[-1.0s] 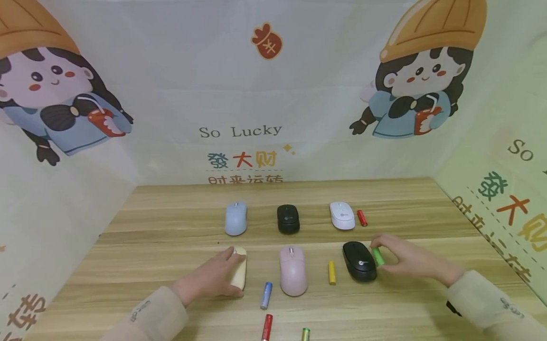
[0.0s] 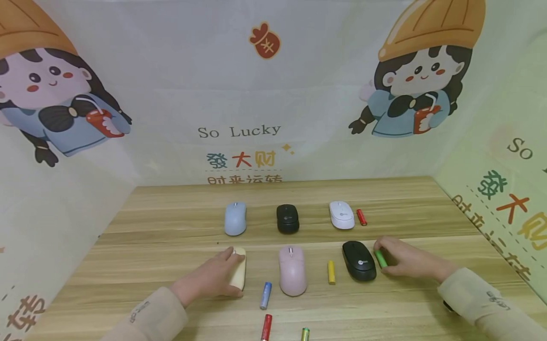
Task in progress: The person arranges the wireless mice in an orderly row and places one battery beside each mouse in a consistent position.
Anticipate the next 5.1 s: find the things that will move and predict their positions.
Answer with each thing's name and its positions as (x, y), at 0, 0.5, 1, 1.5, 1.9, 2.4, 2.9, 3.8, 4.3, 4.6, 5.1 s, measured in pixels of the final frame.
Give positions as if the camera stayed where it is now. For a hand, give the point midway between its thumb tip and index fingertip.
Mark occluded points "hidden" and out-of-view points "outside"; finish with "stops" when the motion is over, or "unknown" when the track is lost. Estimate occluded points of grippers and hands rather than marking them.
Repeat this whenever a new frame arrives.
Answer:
right hand: (364, 254) (364, 252) (355, 239) (318, 260) (314, 263) (311, 261) (310, 261) (287, 297) (290, 335) stops

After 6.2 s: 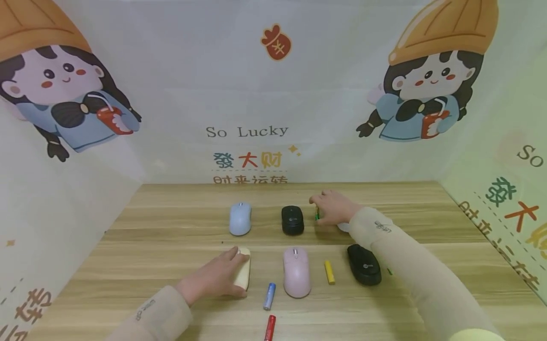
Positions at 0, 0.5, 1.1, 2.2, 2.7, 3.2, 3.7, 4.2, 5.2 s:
blue battery: (269, 296) (269, 296) (269, 296) (269, 296) (269, 296) (269, 296) (268, 295) (265, 251) (267, 220)
left hand: (244, 267) (243, 267) (243, 267) (244, 266) (244, 266) (263, 279) (266, 286) (263, 245) (266, 214)
right hand: (304, 210) (304, 211) (304, 212) (291, 202) (333, 248) (349, 260) stops

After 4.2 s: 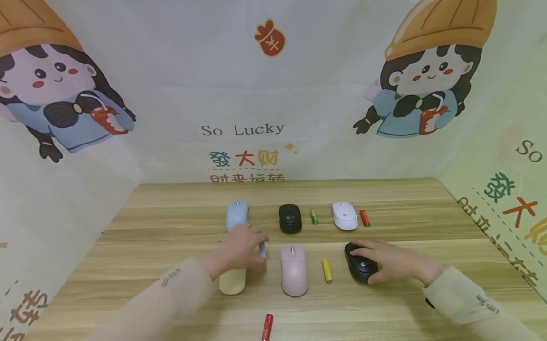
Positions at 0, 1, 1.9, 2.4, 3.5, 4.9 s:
blue battery: (262, 250) (264, 219) stops
red battery: (267, 328) (267, 328) (267, 328) (267, 328) (271, 334) (265, 267)
left hand: (260, 244) (263, 213) (259, 209) (267, 305) (270, 323) (264, 258)

